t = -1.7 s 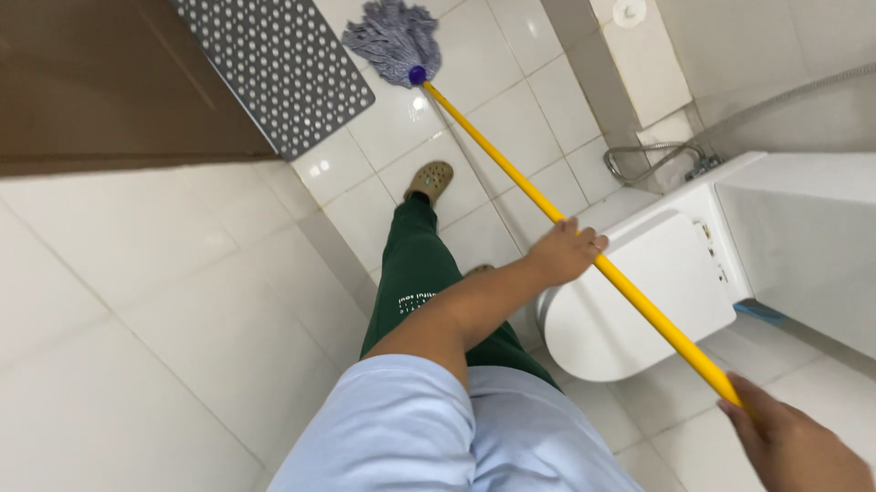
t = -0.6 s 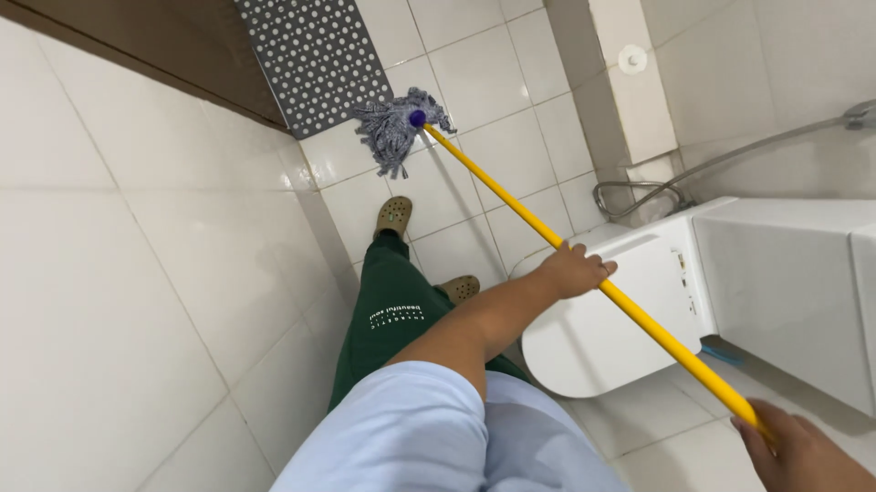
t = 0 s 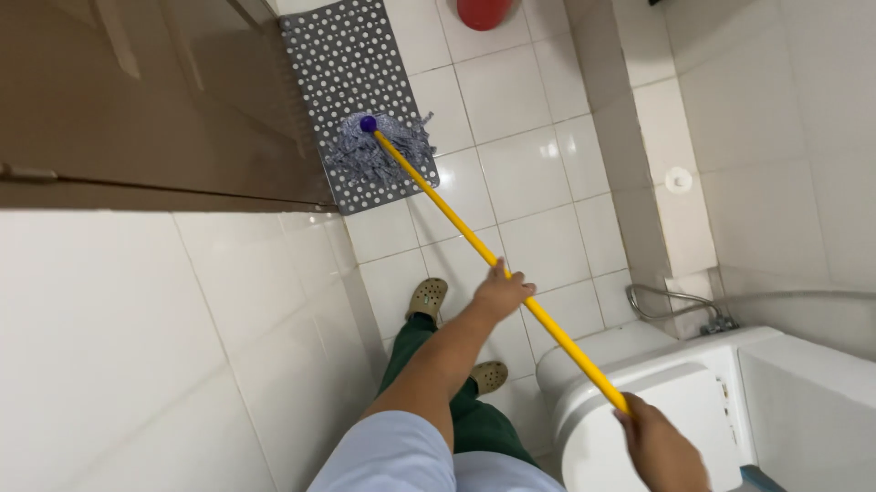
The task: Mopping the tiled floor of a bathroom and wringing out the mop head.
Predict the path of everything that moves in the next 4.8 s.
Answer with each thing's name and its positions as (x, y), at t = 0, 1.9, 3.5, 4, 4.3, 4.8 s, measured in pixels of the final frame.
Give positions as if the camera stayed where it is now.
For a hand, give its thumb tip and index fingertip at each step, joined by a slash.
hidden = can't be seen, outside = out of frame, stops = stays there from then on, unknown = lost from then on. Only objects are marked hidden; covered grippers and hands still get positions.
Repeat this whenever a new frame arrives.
string mop with yellow handle: (465, 232) (523, 303) (375, 128) (420, 213) (429, 190) (472, 56)
left hand: (522, 291)/(526, 283) (571, 392)/(578, 383) (403, 342)/(371, 318) unknown
right hand: (614, 408)/(622, 391) outside (403, 200)/(370, 203) (428, 350)/(421, 351) (426, 296)/(420, 297) (457, 137)/(449, 137)

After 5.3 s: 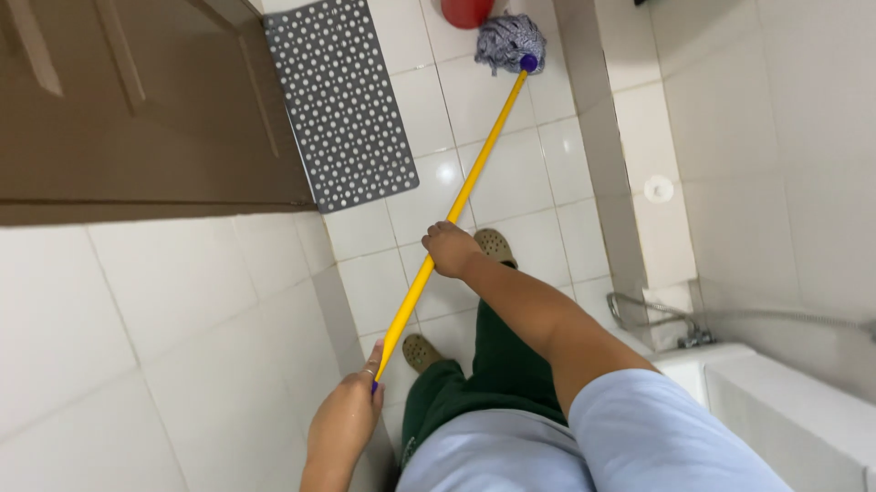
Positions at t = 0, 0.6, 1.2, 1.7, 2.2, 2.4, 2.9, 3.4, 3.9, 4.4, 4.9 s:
string mop with yellow handle: (465, 191) (451, 294) (486, 203) (523, 90) (549, 64) (546, 59) outside (490, 20) (549, 168) (536, 169) (460, 104)
left hand: (377, 390)/(375, 341) (230, 460)/(263, 395) (244, 105)/(277, 97) outside outside outside outside outside outside/(521, 13) outside/(514, 9) outside
right hand: (436, 257)/(432, 249) (376, 309)/(389, 308) (399, 189)/(409, 180) (449, 69)/(461, 62) (475, 31)/(488, 24) (471, 20)/(481, 25) outside outside (507, 110)/(518, 109) (500, 109)/(506, 110) (434, 33)/(444, 21)

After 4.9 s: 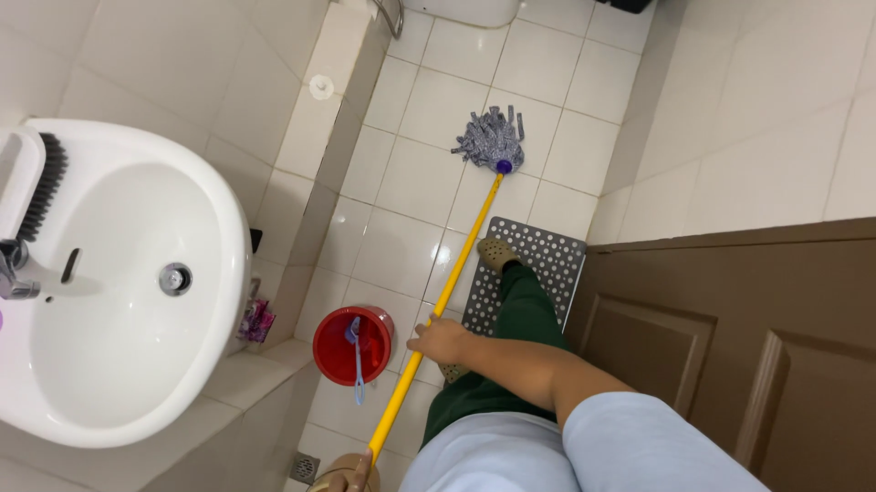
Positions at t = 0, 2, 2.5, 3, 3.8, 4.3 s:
string mop with yellow handle: (449, 287) (433, 307) (479, 240) (552, 108) (461, 277) (434, 251)
right hand: (426, 351)/(413, 347) (374, 388)/(372, 385) (445, 289)/(437, 284) (528, 152)/(519, 144) (422, 329)/(419, 329) (422, 302)/(422, 302)

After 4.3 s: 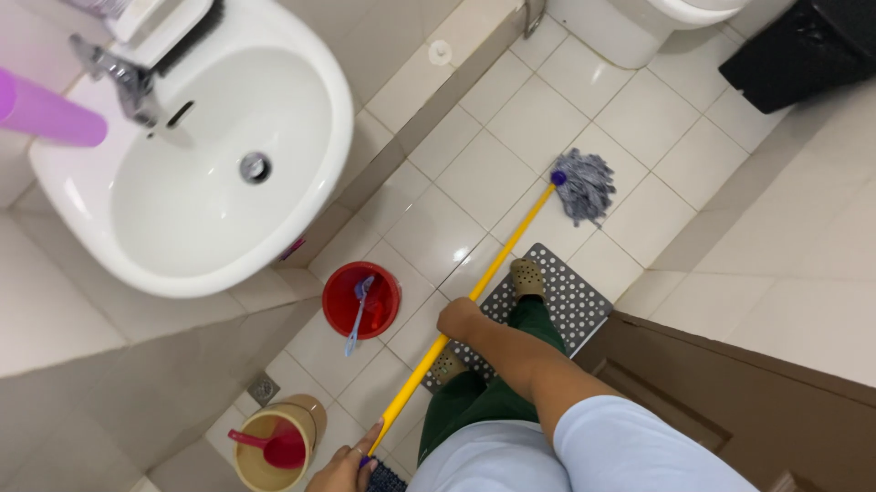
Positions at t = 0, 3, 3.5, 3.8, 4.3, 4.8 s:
string mop with yellow handle: (483, 282) (476, 263) (414, 341) (415, 301) (641, 182) (640, 193)
right hand: (455, 328)/(455, 328) (444, 349)/(440, 325) (326, 454)/(320, 442) (357, 360)/(355, 352) (594, 236)/(581, 223) (586, 255)/(579, 240)

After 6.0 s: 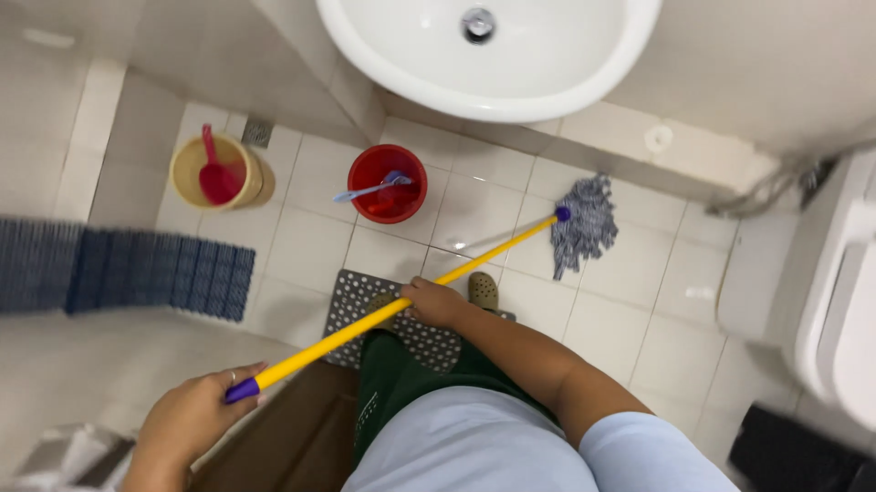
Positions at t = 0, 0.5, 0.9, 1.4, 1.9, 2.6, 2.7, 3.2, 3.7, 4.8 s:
string mop with yellow handle: (445, 279) (472, 293) (504, 293) (699, 285) (776, 240) (721, 195) (704, 189) (726, 198) outside (519, 270)
left hand: (264, 398)/(259, 371) (371, 491)/(351, 468) (565, 487)/(530, 440) (873, 404)/(816, 367) outside (812, 244)/(813, 229) (779, 233)/(779, 215) (804, 229)/(795, 212) outside (575, 257)/(565, 244)
right hand: (408, 316)/(398, 300) (450, 335)/(445, 335) (494, 317)/(478, 309) (745, 326)/(712, 303) outside outside outside outside unknown

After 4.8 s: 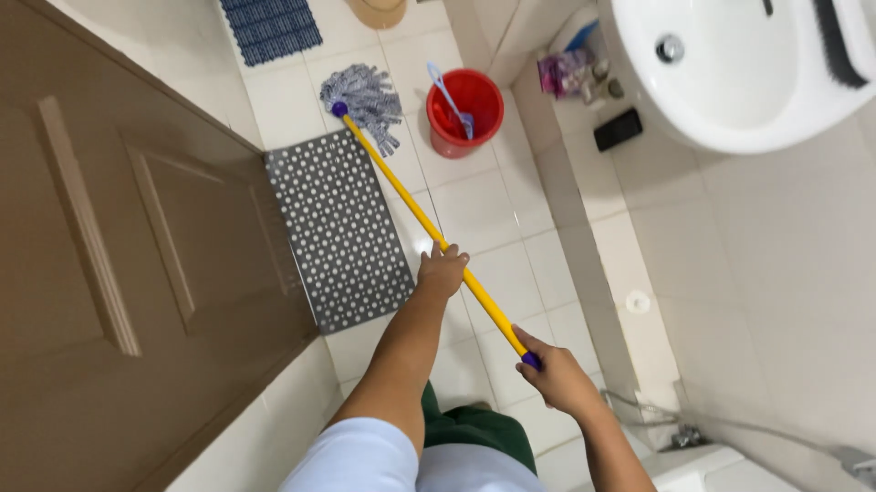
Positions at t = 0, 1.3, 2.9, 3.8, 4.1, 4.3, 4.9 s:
string mop with yellow handle: (422, 219) outside (302, 17) outside (310, 1) outside outside
left hand: (459, 272)/(465, 257) outside unknown
right hand: (521, 364)/(516, 325) outside (285, 44)/(277, 45) (287, 12)/(281, 24) outside outside outside

